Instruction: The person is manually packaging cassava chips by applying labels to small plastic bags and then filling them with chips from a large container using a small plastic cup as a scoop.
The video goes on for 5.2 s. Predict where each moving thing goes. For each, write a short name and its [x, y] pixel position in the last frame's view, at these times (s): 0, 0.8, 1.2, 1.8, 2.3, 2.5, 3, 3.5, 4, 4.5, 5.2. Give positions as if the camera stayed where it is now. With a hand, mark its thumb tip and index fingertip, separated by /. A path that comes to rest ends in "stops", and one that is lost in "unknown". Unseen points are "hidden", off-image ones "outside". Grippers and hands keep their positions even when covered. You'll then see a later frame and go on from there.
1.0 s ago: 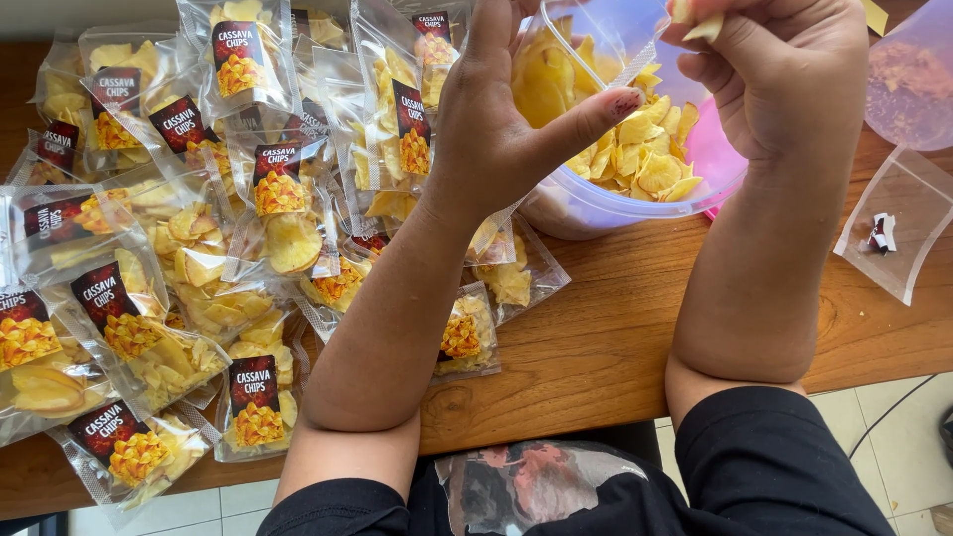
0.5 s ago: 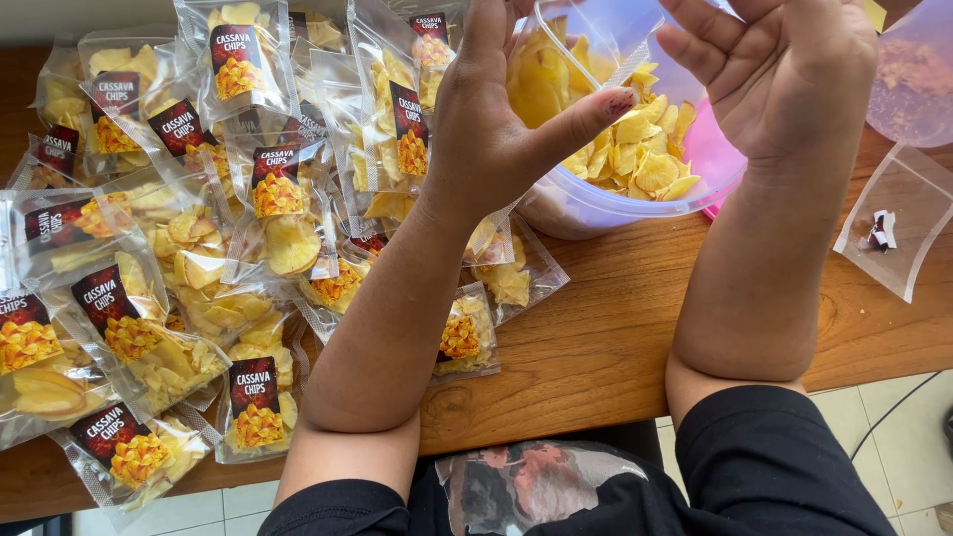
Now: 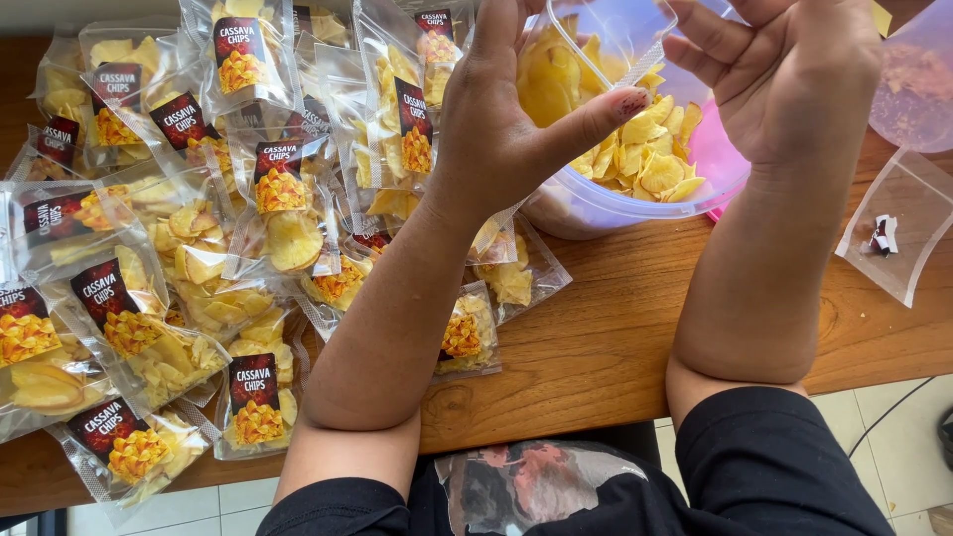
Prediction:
clear plastic bag of chips: [578, 63] [581, 76] [610, 99] [627, 125] [651, 107] [645, 113] [634, 118] [529, 64] [413, 98] [394, 90] [594, 108]
left hand: [637, 97]/outside [648, 119]/outside [677, 155]/[605, 4] [689, 193]/[677, 25] [694, 221]/outside [652, 148]/[688, 3] [646, 172]/[717, 38] [612, 104]/outside [449, 54]/outside [468, 81]/outside [632, 165]/[594, 16]
right hand: outside [664, 94]/[653, 77] [719, 27]/[769, 7] [640, 99]/[662, 84] [687, 64]/[711, 84] [659, 108]/[684, 92] [631, 145]/[653, 119] [702, 53]/[725, 65] [568, 132]/[539, 58] [561, 101]/[573, 83] outside

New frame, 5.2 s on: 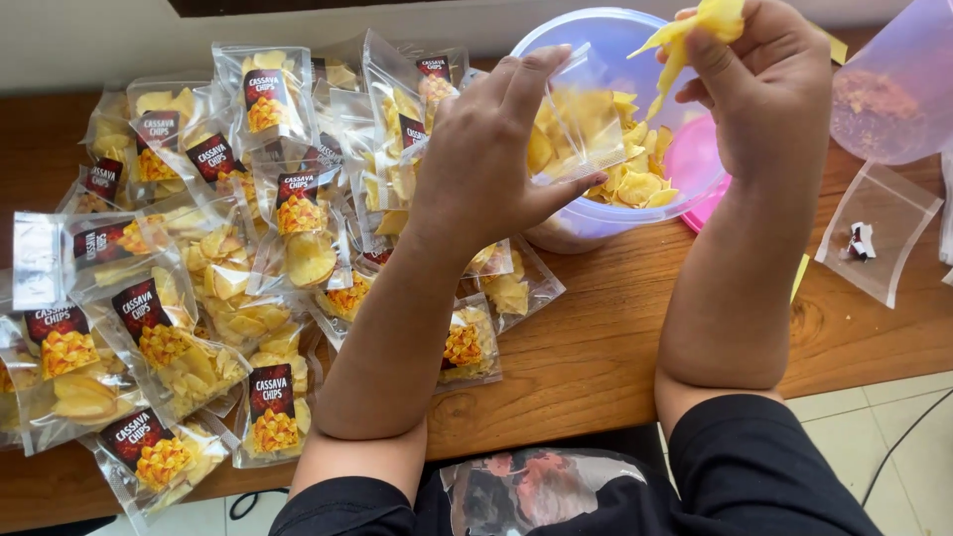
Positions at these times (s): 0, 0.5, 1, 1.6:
handful of yellow cassava chips: [692, 33] [663, 53] [632, 63] [638, 71]
left hand: [606, 174]/[563, 52] [630, 166]/[580, 50] [632, 171]/[577, 50] [635, 176]/[580, 53]
right hand: [684, 28]/[683, 23] [662, 44]/[682, 29] [621, 75]/[618, 66] [629, 90]/[638, 79]

